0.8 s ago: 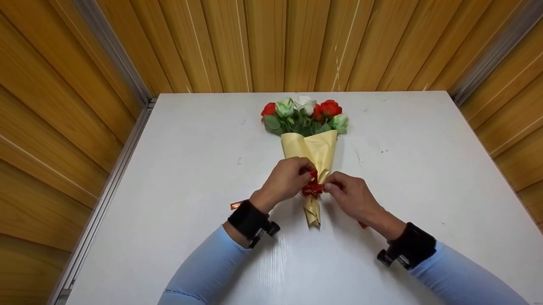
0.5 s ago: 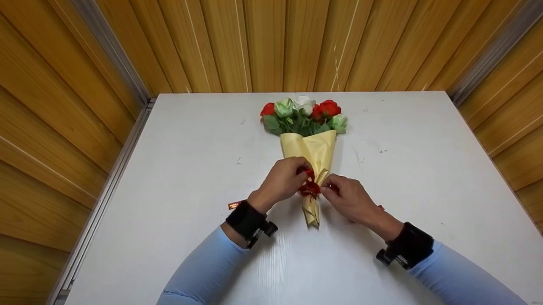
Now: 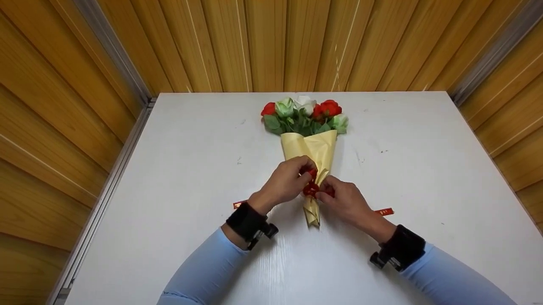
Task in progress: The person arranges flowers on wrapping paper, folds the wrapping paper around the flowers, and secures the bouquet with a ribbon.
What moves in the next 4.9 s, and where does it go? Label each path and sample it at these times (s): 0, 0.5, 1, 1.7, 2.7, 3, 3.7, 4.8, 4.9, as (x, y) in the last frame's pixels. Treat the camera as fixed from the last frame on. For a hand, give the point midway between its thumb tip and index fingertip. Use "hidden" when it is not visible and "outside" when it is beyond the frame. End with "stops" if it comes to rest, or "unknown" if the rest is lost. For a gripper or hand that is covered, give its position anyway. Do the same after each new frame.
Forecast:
left hand: (317, 176) (321, 185) (318, 183) (317, 186) (322, 222) (324, 223) (323, 208) (306, 186) (306, 188)
right hand: (324, 196) (317, 195) (315, 189) (317, 188) (324, 189) stops

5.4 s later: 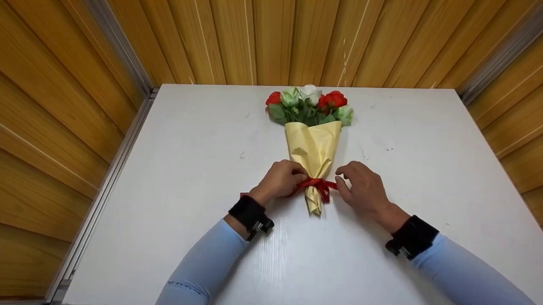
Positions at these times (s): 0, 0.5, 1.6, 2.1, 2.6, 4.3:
left hand: (312, 181) (307, 180) (293, 185) (290, 187) (284, 177) unknown
right hand: (341, 182) (328, 199) (357, 186) (359, 187) (368, 172) unknown

